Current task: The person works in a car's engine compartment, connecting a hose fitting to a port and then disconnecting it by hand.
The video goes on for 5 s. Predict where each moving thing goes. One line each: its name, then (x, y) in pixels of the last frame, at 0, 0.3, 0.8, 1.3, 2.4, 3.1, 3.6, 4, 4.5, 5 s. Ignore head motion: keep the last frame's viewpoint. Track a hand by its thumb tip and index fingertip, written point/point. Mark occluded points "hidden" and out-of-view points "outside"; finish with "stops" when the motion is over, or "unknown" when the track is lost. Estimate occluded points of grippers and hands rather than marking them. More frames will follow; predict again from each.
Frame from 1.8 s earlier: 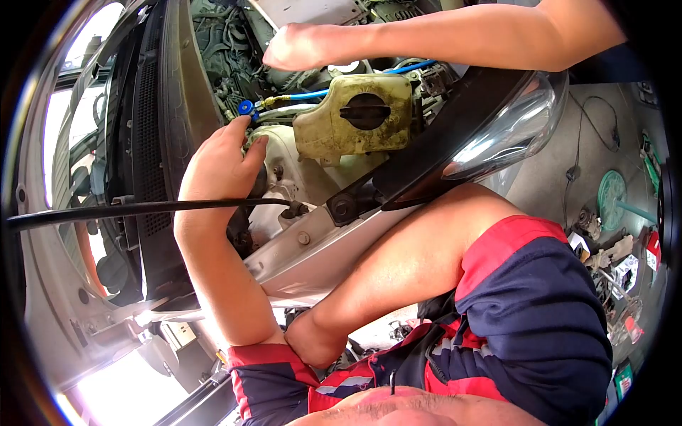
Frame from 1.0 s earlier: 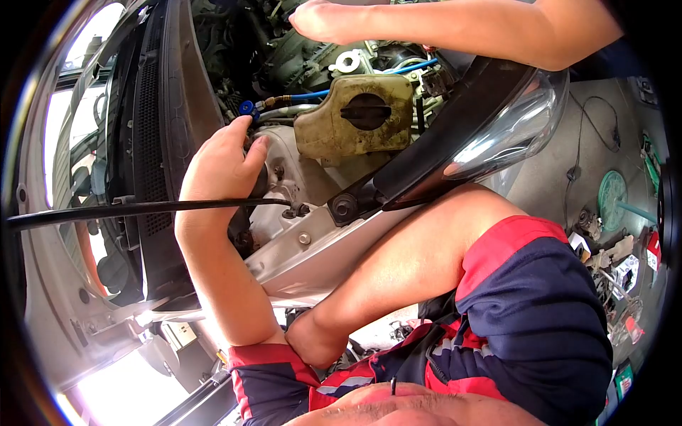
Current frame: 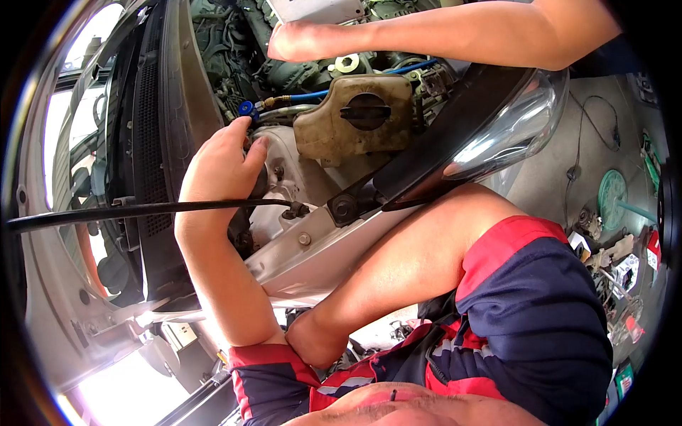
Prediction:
left hand: (261, 138)/(245, 123) (259, 138)/(243, 123) (260, 139)/(244, 122) (259, 138)/(244, 125) (257, 142)/(243, 128) (253, 140)/(238, 124) (254, 140)/(238, 136) (257, 140)/(243, 126) (257, 140)/(244, 131) (255, 143)/(237, 129)
right hand: (329, 347)/(329, 343) (327, 348)/(329, 344) (325, 356)/(323, 350) (328, 350)/(330, 346) (326, 354)/(327, 347) (323, 359)/(326, 354) (323, 375)/(317, 358) (320, 360)/(326, 356) stops

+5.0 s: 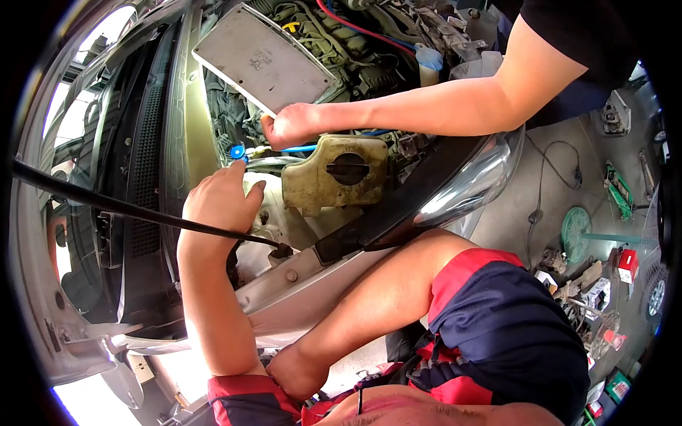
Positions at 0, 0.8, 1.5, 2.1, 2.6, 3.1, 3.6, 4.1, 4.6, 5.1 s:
left hand: (257, 185)/(239, 170) (261, 183)/(245, 169) (260, 178)/(242, 155) (235, 142)/(245, 136) (244, 147)/(250, 147) stops

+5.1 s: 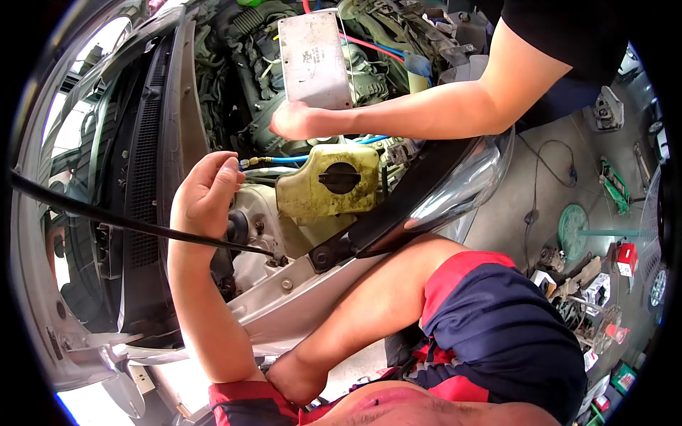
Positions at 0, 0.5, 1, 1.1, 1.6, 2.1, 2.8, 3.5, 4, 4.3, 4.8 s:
left hand: (232, 161)/(236, 159) (231, 160)/(236, 159) (231, 160)/(235, 157) (231, 161)/(235, 158) (230, 160)/(236, 156) (228, 160)/(235, 156) (227, 160)/(234, 155) (238, 158)/(253, 158) (229, 154)/(236, 153) (268, 183)/(256, 172) (262, 180)/(248, 170)

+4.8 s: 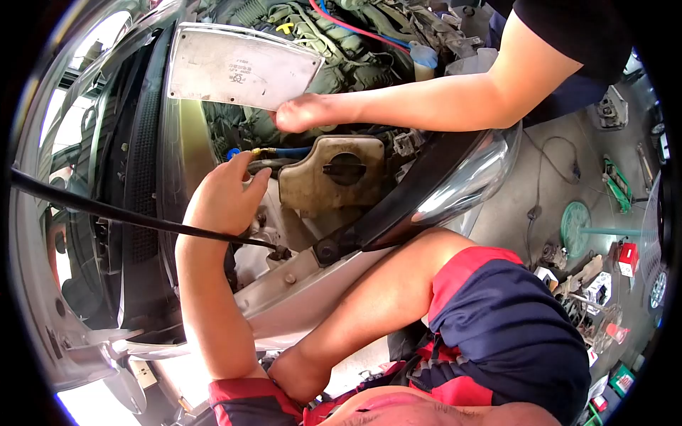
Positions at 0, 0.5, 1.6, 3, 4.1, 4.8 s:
right hand: (305, 398)/(307, 391) (309, 389)/(310, 383) stops

